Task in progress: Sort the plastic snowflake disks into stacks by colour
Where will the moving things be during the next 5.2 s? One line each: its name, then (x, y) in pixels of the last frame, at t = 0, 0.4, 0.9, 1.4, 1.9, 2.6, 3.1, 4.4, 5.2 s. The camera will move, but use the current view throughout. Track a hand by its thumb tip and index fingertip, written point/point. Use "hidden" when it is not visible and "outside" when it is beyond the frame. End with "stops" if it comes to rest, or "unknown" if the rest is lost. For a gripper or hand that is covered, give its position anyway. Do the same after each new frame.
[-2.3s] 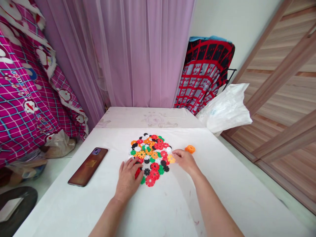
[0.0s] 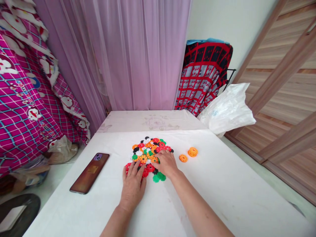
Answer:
orange snowflake disk: (154, 159) (155, 158) (184, 156) hidden hidden hidden hidden hidden hidden
orange snowflake disk: hidden hidden hidden hidden hidden (148, 156) (150, 157) (183, 156) hidden
left hand: (142, 176)/(145, 165) (143, 176)/(145, 165) (142, 175)/(144, 164) (142, 176)/(144, 165) (142, 176)/(144, 165) (144, 178)/(146, 172) (143, 176)/(145, 172) (142, 175)/(143, 170) (129, 167)/(131, 162)
right hand: (152, 163)/(155, 159) (159, 156)/(157, 158) (188, 156)/(187, 156) (183, 160)/(185, 155) (182, 158)/(182, 153) (149, 158)/(146, 154) (149, 159)/(147, 152) (181, 159)/(182, 152) (142, 163)/(142, 158)

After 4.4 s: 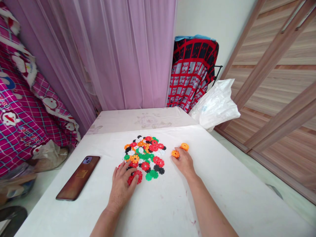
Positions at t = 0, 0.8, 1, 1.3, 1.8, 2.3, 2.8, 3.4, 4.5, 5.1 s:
pile of mixed-colour snowflake disks: (143, 157) (143, 157) (143, 157) (143, 157) (143, 157) (143, 157) (143, 157) (141, 162) stops
orange snowflake disk: (135, 159) (135, 159) (134, 159) (145, 154) (177, 152) hidden hidden hidden hidden hidden
left hand: (135, 175)/(136, 170) (121, 168)/(123, 162) (123, 168)/(124, 162) (123, 169)/(124, 162) (124, 169)/(125, 162) (124, 169)/(125, 162) (128, 170)/(127, 162) (136, 178)/(138, 166) (132, 187)/(123, 167) (139, 186)/(134, 164)
right hand: (173, 155)/(174, 149) (135, 163)/(135, 158) (134, 162)/(134, 157) (144, 156)/(143, 149) (176, 154)/(176, 150) (175, 155)/(175, 150) (168, 158)/(165, 154) (143, 181)/(139, 172) (167, 173)/(165, 162) (152, 180)/(149, 166)

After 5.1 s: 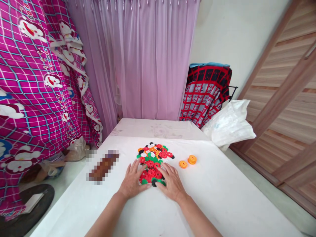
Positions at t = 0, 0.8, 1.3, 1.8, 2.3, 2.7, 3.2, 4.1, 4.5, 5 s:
left hand: (147, 185)/(145, 165) (152, 180)/(152, 164) (145, 185)/(149, 176) (146, 184)/(147, 178) (146, 180)/(145, 167) (147, 174)/(145, 162) (135, 180)/(133, 161) (144, 182)/(147, 174) (141, 180)/(145, 176) (128, 174)/(133, 169)
right hand: (159, 183)/(158, 169) (157, 174)/(153, 167) (160, 177)/(157, 170) (163, 175)/(159, 175) (160, 187)/(159, 172) (161, 167)/(160, 161) (167, 174)/(165, 166) (154, 183)/(153, 179) (159, 167)/(156, 165) (161, 164)/(158, 163)

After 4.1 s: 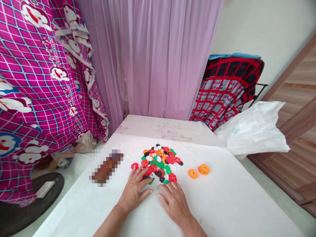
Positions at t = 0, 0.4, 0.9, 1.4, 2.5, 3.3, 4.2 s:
green snowflake disk: hidden hidden hidden hidden (167, 183) (166, 183) (180, 189)
left hand: (149, 190)/(152, 180) (146, 186)/(150, 182) (132, 178)/(137, 173) (127, 172)/(130, 168) stops
right hand: (160, 193)/(158, 188) (166, 174)/(163, 171) (168, 171)/(164, 169) (154, 164)/(151, 161) (172, 186)/(169, 180) (173, 187)/(170, 185) (180, 191)/(179, 188)

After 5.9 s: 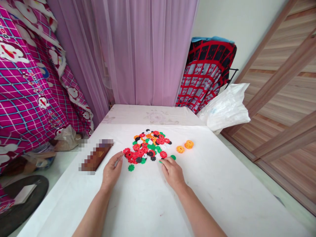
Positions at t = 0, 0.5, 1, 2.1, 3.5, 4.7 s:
green snowflake disk: (161, 161) (174, 157) hidden hidden hidden hidden
green snowflake disk: (131, 168) (131, 168) (131, 168) (131, 168) (131, 168) (174, 156)
right hand: (163, 164)/(159, 162) (176, 154)/(174, 155) (175, 156)/(174, 154) (143, 164)/(142, 161) (152, 164)/(149, 163) (173, 157)/(173, 155)

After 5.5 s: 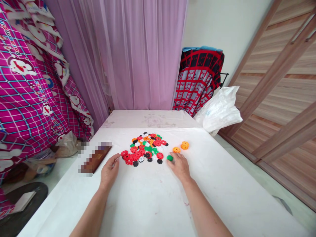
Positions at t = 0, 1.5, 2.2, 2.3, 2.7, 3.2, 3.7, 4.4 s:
left hand: (118, 160)/(120, 155) (146, 167)/(150, 160) (138, 163)/(140, 159) (137, 162)/(140, 158) (136, 162)/(140, 158) (136, 162)/(140, 158) (131, 158)/(133, 154) (126, 157)/(129, 152)
right hand: (169, 160)/(169, 154) (158, 159)/(156, 159) (159, 149)/(156, 149) (166, 148)/(162, 147) (173, 156)/(168, 155) (170, 161)/(167, 155) (165, 157)/(163, 153) (163, 154)/(163, 152)

